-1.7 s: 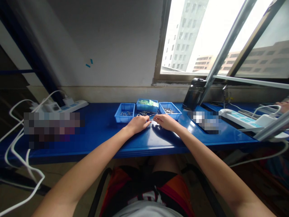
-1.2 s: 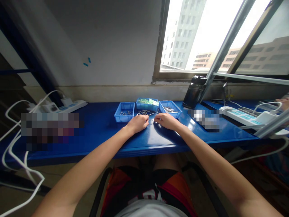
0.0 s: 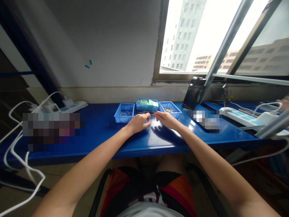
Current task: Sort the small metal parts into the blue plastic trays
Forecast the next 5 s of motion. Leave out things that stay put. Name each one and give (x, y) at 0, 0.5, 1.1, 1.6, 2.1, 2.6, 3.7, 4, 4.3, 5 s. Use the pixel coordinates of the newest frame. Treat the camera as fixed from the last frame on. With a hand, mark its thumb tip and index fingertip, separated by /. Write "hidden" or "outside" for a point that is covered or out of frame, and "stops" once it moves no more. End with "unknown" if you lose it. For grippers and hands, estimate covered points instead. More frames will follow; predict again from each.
small metal pin: (152, 115) (155, 116) (164, 109) hidden hidden hidden hidden hidden hidden hidden
right hand: (155, 117)/(153, 119) (157, 118)/(155, 119) (164, 111)/(164, 113) (158, 116)/(157, 117) (154, 121)/(153, 118) (152, 121)/(151, 122) stops

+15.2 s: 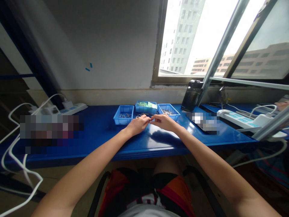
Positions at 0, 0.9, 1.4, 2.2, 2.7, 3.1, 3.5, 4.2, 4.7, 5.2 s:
small metal pin: (150, 119) (151, 120) (151, 119) (152, 121) (163, 112) hidden hidden hidden hidden hidden
left hand: (149, 122)/(150, 122) (151, 124)/(151, 122) (150, 124)/(153, 119) (148, 121)/(147, 121) (148, 125)/(146, 125) (146, 124)/(144, 124) (145, 123)/(143, 123) (146, 124)/(144, 124) (148, 124)/(146, 123) (149, 124)/(147, 126)
right hand: (151, 123)/(150, 122) (153, 122)/(151, 123) (153, 121)/(153, 123) (155, 124)/(153, 125) (163, 111)/(165, 110) (152, 121)/(149, 117) (151, 120)/(146, 116) (153, 120)/(148, 118) (150, 121)/(148, 119) (150, 120)/(151, 120)

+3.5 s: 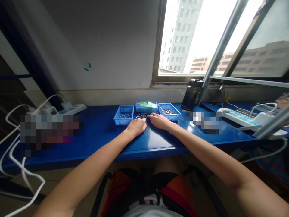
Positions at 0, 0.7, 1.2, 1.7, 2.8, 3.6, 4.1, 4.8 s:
small metal pin: (147, 117) (149, 117) (149, 119) (150, 121) stops
left hand: (145, 123)/(144, 123) (146, 124)/(145, 124) (148, 124)/(147, 123) (150, 124)/(148, 126) (149, 124)/(147, 125) (148, 123)/(147, 123) (149, 124)/(147, 124) (151, 123)/(151, 122)
right hand: (151, 120)/(147, 116) (154, 120)/(149, 117) (150, 121)/(149, 119) (151, 120)/(152, 120) (153, 125)/(154, 125) stops

